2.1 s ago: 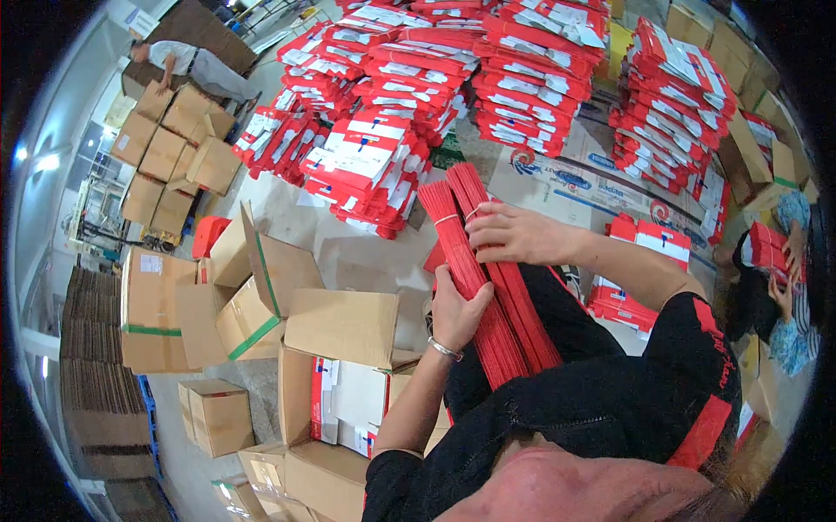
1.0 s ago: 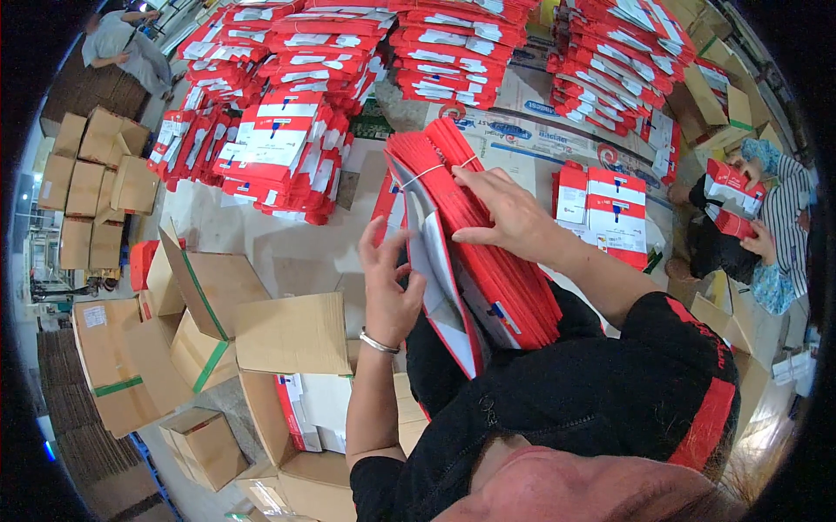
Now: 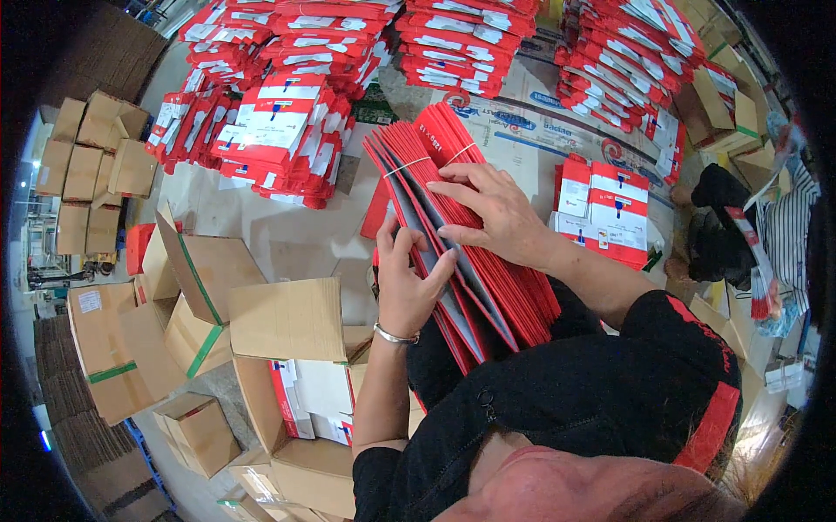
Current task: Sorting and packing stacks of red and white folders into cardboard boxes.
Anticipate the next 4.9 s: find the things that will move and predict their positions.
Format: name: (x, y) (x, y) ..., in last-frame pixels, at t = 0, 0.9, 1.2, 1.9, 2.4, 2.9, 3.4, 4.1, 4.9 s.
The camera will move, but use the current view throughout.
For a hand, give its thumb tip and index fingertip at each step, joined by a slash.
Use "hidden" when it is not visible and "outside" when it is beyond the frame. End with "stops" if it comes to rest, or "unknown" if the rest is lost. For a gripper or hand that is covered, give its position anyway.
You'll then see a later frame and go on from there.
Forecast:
left hand: (442, 255)/(420, 247) (448, 261)/(421, 261) (430, 271)/(414, 263) (449, 269)/(415, 264) (438, 275)/(412, 267) (446, 272)/(420, 266) (433, 278)/(413, 272) (441, 270)/(433, 233) (455, 266)/(446, 240)
right hand: (447, 233)/(435, 184) (452, 235)/(434, 192) (459, 232)/(444, 186) (431, 245)/(427, 183) (435, 237)/(431, 183) (431, 245)/(429, 190) (439, 236)/(434, 186) (444, 231)/(419, 176) (427, 198)/(408, 173)

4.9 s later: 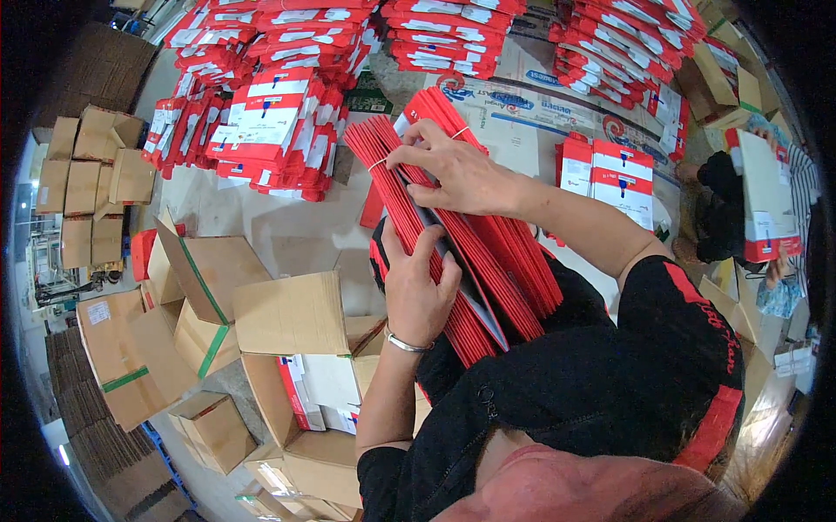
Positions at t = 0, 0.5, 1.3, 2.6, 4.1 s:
banded bundle of red and white folders: (438, 241) (440, 241) (431, 245) (415, 252) (412, 261)
left hand: (447, 257)/(436, 231) (445, 257)/(437, 228) (426, 271)/(417, 216) (427, 261)/(409, 247) (415, 274)/(401, 253)
right hand: (414, 189)/(393, 165) (419, 180)/(395, 159) (405, 199)/(387, 139) (407, 226)/(395, 157) (421, 227)/(402, 162)

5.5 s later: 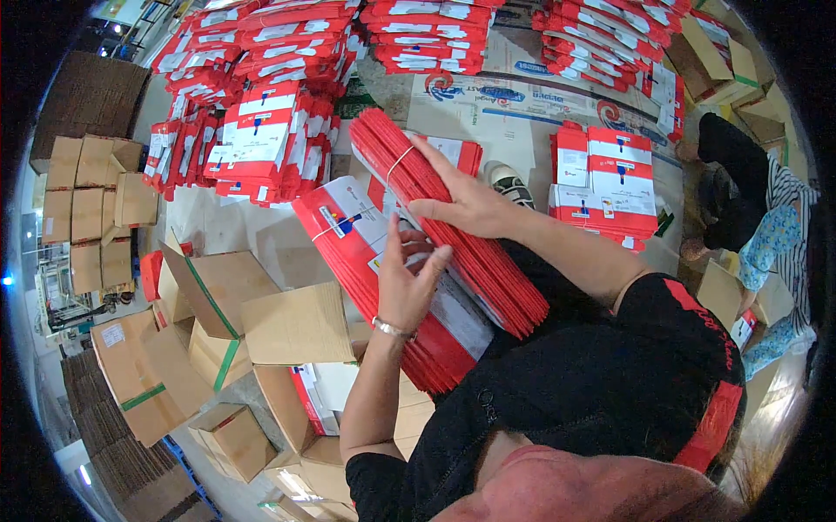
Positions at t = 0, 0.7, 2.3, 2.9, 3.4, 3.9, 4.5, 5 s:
banded bundle of red and white folders: (451, 224) (441, 234) (433, 239) (425, 243) (423, 243) (417, 243) stops
left hand: (444, 250)/(400, 215) (407, 258)/(391, 229) (418, 261)/(399, 251) (431, 256)/(397, 256) (426, 256)/(399, 255) (430, 253)/(399, 254) (432, 260)/(396, 253) (432, 265)/(392, 249)
right hand: (412, 210)/(418, 139) (407, 211)/(408, 141) (408, 207)/(403, 146) (397, 213)/(393, 157) (397, 217)/(395, 151) (396, 220)/(393, 158) (394, 228)/(392, 159) (392, 227)/(391, 156)

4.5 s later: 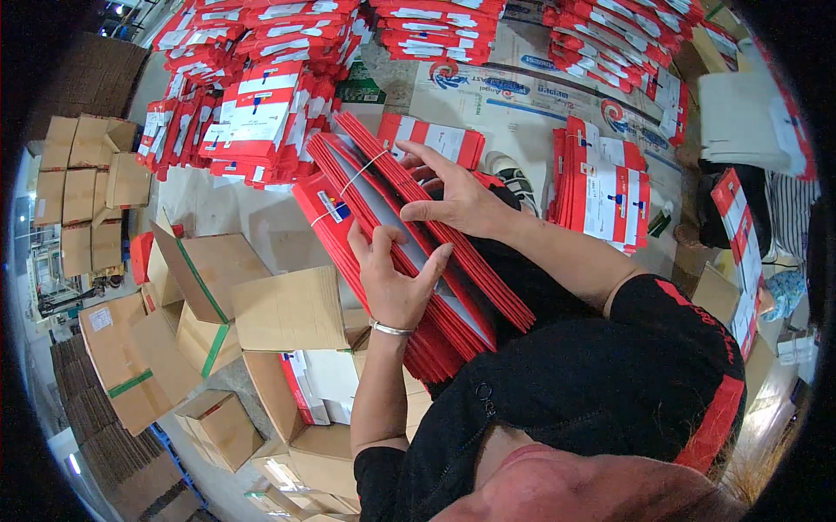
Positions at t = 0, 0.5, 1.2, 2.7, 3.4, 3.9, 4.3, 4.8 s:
banded bundle of red and white folders: (359, 268) (359, 268) (359, 268) (335, 284) (358, 327) (360, 386) (387, 384) (356, 467)
banded bundle of red and white folders: (421, 238) (420, 238) (410, 242) (407, 245) (431, 238) (338, 203) (353, 268) (330, 398)
left hand: (438, 251)/(400, 243) (437, 257)/(396, 239) (429, 258)/(403, 245) (427, 255)/(394, 245) (389, 276)/(360, 261) (339, 341)/(327, 321) (340, 340)/(343, 323) (341, 443)/(348, 431)
right hand: (401, 217)/(400, 145) (399, 216)/(399, 142) (402, 232)/(386, 162) (421, 207)/(403, 149) (428, 235)/(416, 238) (386, 134)/(406, 115) (389, 216)/(396, 206) (318, 379)/(289, 346)

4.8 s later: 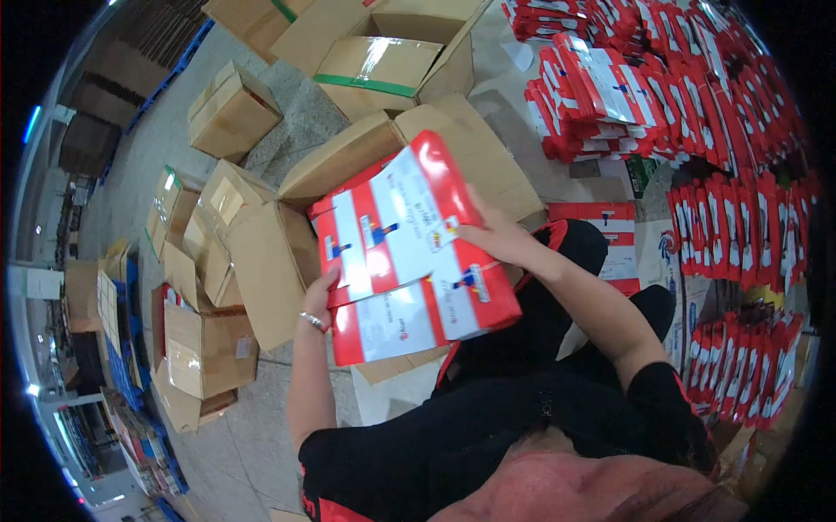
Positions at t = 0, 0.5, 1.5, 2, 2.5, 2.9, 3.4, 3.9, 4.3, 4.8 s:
banded bundle of red and white folders: (405, 241) (379, 223) stops
banded bundle of red and white folders: (598, 241) (598, 241) (565, 251) (631, 214) (663, 221) (620, 295) (632, 298) (646, 297) (573, 287) (564, 289)
banded bundle of red and white folders: hidden hidden hidden hidden (612, 330) (584, 359) (565, 291) (610, 195) (605, 207) (597, 226)
left hand: (333, 266)/(346, 267) (324, 235)/(306, 229) (568, 244)/(573, 226) (587, 242)/(596, 224) (613, 217)/(614, 211) (600, 286)/(604, 264) (559, 239)/(552, 236) (577, 228)/(577, 220) (556, 227)/(556, 215) (558, 235)/(559, 228)
right hand: (458, 230)/(467, 184) (522, 178)/(520, 161) (575, 275)/(568, 281) (652, 239)/(649, 237) (720, 369)/(721, 339) (669, 370)/(660, 360) (682, 342)/(677, 337) (709, 334)/(716, 273) (561, 256)/(551, 224) (655, 269)/(652, 267)

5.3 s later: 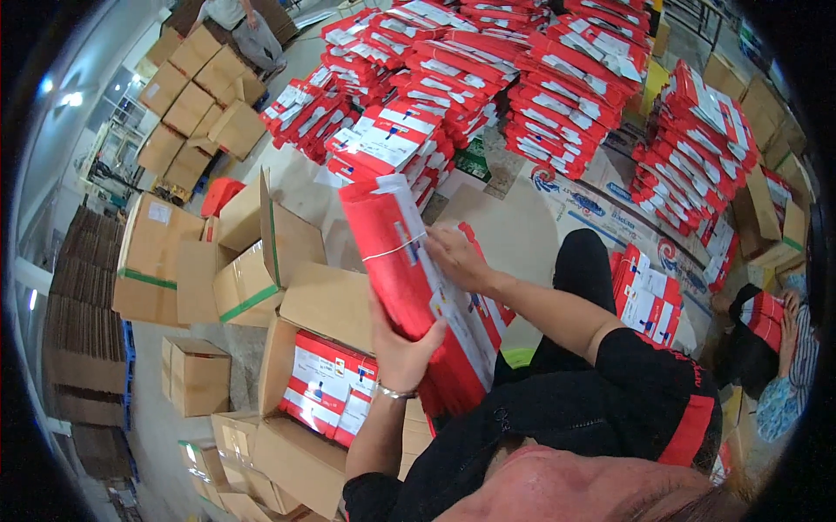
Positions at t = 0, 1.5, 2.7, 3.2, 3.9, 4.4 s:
banded bundle of red and white folders: (444, 300) (577, 252) (564, 243) stops
banded bundle of red and white folders: (408, 300) (535, 262) (515, 264) (512, 263) (507, 263) (502, 263)
left hand: (443, 320)/(377, 276) (509, 273)/(508, 245) (505, 279)/(497, 272) (517, 282)/(497, 274) (497, 284)/(486, 270) (513, 286)/(487, 274)
right hand: (428, 247)/(425, 233) (545, 249)/(569, 198) (516, 247)/(528, 202) (516, 246)/(528, 199) (515, 245)/(528, 199) (508, 249)/(519, 204)

